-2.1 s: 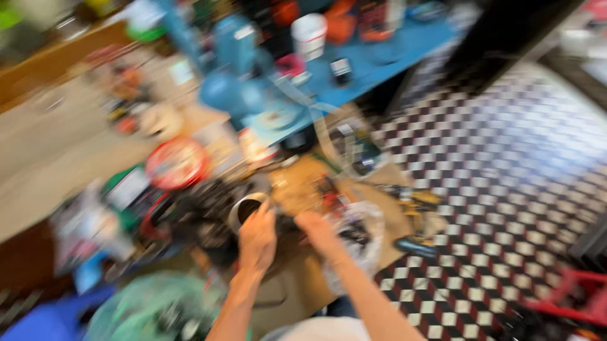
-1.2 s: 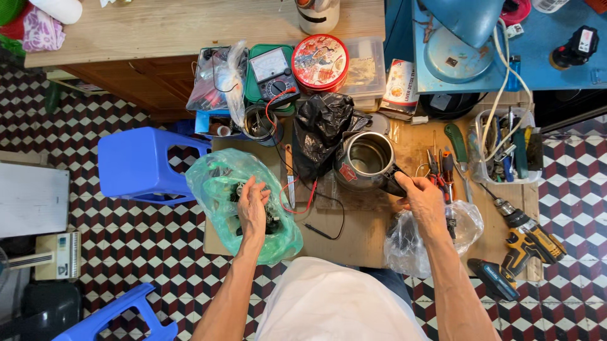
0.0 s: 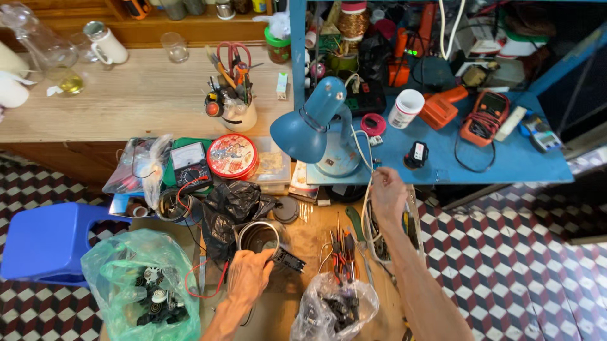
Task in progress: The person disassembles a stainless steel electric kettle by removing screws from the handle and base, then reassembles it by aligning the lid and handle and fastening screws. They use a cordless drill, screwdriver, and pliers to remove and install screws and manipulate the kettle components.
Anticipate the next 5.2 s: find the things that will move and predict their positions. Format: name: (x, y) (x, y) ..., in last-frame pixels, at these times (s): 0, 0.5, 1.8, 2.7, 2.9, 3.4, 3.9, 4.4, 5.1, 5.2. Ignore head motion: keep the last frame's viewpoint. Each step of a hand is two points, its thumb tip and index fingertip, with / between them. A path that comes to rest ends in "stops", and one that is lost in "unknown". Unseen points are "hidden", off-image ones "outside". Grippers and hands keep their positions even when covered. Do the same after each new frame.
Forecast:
left hand: (271, 265)/(273, 249) (266, 265)/(270, 246) (288, 304)/(296, 288) (274, 269)/(273, 250) (271, 265)/(273, 250) (269, 265)/(273, 249) (270, 264)/(274, 250) (270, 265)/(273, 252) (287, 263)/(280, 257) (288, 265)/(279, 258)
right hand: (376, 173)/(376, 171) (363, 122)/(370, 114) (307, 299)/(298, 301) (293, 270)/(296, 255) (292, 271)/(295, 256) (291, 272)/(295, 259) (289, 271)/(293, 257) (289, 272)/(292, 256) (311, 268)/(318, 252) (314, 265)/(313, 256)

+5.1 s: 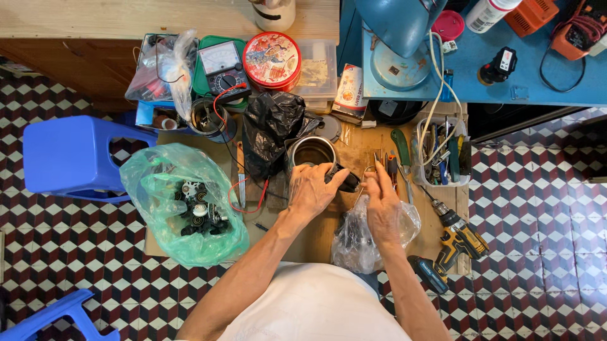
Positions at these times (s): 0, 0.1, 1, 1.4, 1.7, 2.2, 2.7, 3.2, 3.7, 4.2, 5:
stainless steel electric kettle: (314, 160) (313, 160) (312, 160) (313, 159) (313, 159) (313, 159) (312, 159) (313, 160) (313, 158) (309, 161) (301, 169)
left hand: (346, 174)/(334, 170) (347, 177)/(332, 171) (354, 181)/(331, 167) (349, 175)/(334, 173) (354, 181)/(331, 168) (350, 176)/(334, 173) (350, 179)/(332, 174) (357, 181)/(335, 166) (347, 184)/(325, 165) (346, 201)/(320, 171) (322, 209)/(315, 177)
right hand: (371, 181)/(375, 166) (371, 179)/(366, 171) (372, 181)/(353, 176) (372, 179)/(351, 176) (374, 180)/(353, 178) (374, 179)/(351, 177) (374, 180)/(352, 178) (377, 181)/(355, 180) (461, 42)/(463, 37) (452, 16)/(446, 10) (444, 33)/(445, 32)

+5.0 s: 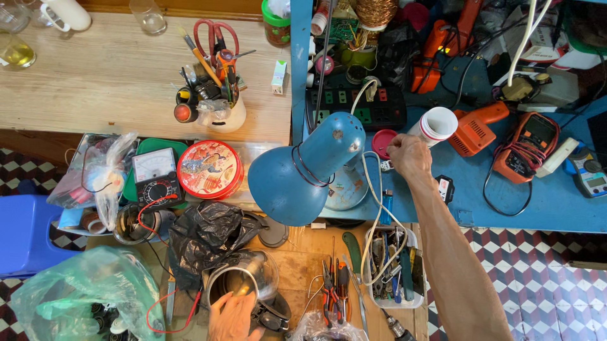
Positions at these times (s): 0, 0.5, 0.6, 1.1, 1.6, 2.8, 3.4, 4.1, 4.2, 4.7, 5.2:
stainless steel electric kettle: (241, 280) (241, 279) (241, 279) (241, 280) (242, 280) (243, 279) (241, 281) (214, 304) (210, 303) (209, 314) (223, 308)
small red plastic lid: (384, 143) (384, 143) (384, 143) (384, 143) (384, 143) (384, 143) (364, 244) (286, 280) stops
left hand: (259, 331)/(255, 290) (258, 332)/(254, 290) (258, 332)/(254, 289) (253, 328)/(253, 290) (255, 329)/(253, 293) (259, 325)/(257, 286) (254, 319)/(254, 298) (215, 339)/(213, 326) (218, 336)/(209, 327) outside/(208, 331) (249, 340)/(237, 331)
right hand: (388, 147)/(390, 145) (383, 146)/(387, 145) (386, 145)/(390, 144) (390, 143)/(390, 140) (399, 137)/(400, 136) (413, 139)/(410, 145) (386, 241)/(387, 244) (296, 272)/(301, 273) (298, 274)/(301, 276) (294, 278)/(293, 276) (341, 316)/(340, 310)

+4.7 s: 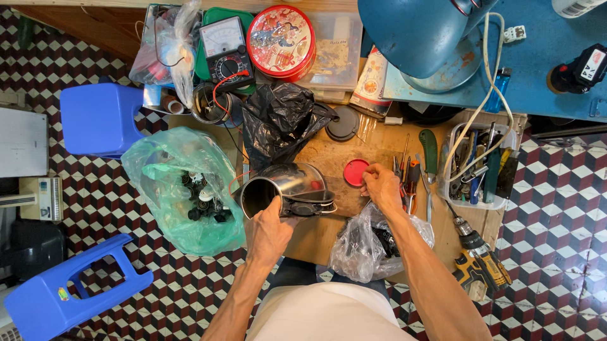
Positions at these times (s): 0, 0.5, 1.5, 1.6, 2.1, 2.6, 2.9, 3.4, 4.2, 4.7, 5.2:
stainless steel electric kettle: (285, 190) (296, 188) (303, 190) stops
left hand: (302, 212)/(286, 203) (323, 216)/(312, 207) (292, 218)/(268, 179) (297, 221)/(270, 176) (296, 216)/(269, 171) (298, 223)/(273, 177) (260, 200)/(247, 176) (239, 198)/(237, 181) (320, 219)/(300, 173) (320, 225)/(302, 169) (373, 289)/(390, 260)
right hand: (364, 170)/(362, 169) (414, 207)/(412, 203) (370, 259)/(365, 257) (364, 262)/(365, 249) (322, 240)/(344, 204) (327, 244)/(347, 212) (377, 249)/(407, 228) (366, 250)/(392, 230) (452, 302)/(441, 304) (439, 264)/(456, 259) (441, 248)/(441, 249)

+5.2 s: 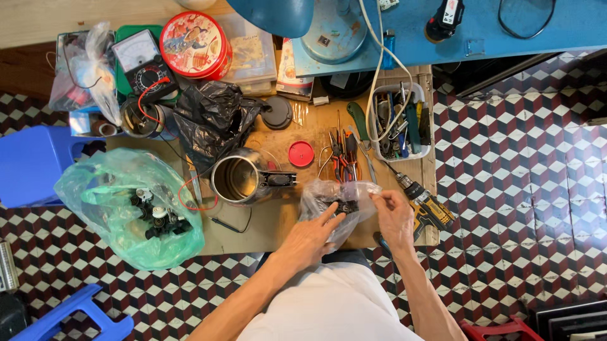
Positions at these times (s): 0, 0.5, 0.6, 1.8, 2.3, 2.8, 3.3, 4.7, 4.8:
stainless steel electric kettle: (240, 177) (240, 177) (240, 177) (223, 171) stops
clear plastic bag of parts: (339, 210) (395, 194) (390, 190) (412, 184) stops
black plastic bag: (213, 119) (213, 119) (213, 119) (213, 119) (214, 109) (221, 139) (204, 160) (169, 163) (169, 163)
curved black kettle handle cover: hidden hidden hidden hidden hidden (217, 97) (219, 94) (268, 162) (275, 164)
left hand: (329, 248)/(337, 219) (365, 234)/(369, 226) (353, 226)/(359, 213) (212, 218)/(193, 196) (210, 142)/(171, 111) (200, 164)/(197, 163) (177, 183)/(172, 181) (262, 176)/(263, 141) (268, 180)/(272, 148)
right hand: (377, 196)/(379, 198) (417, 197)/(421, 197) (397, 196)/(405, 186) (250, 198)/(252, 174) (287, 212)/(297, 192) (294, 194)/(305, 174) (257, 101)/(266, 89) (311, 178)/(308, 137) (312, 179)/(305, 139)

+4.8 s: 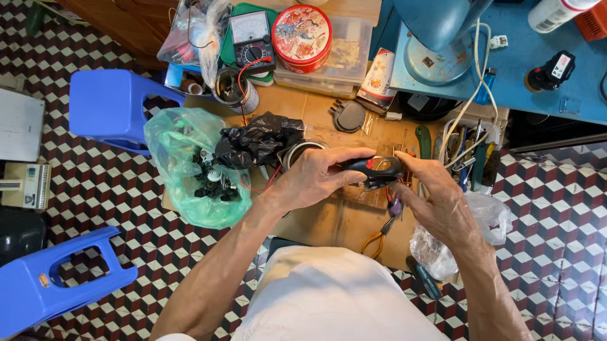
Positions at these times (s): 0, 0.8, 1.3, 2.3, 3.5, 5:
curved black kettle handle cover: (372, 167) (359, 178) (351, 177) stops
left hand: (362, 179)/(370, 152) (316, 175)/(319, 165) (323, 175)/(325, 167) (328, 171)/(326, 169) stops
right hand: (395, 191)/(401, 152) (379, 194)/(381, 173) (366, 194)/(369, 173) (359, 191)/(363, 170) stops

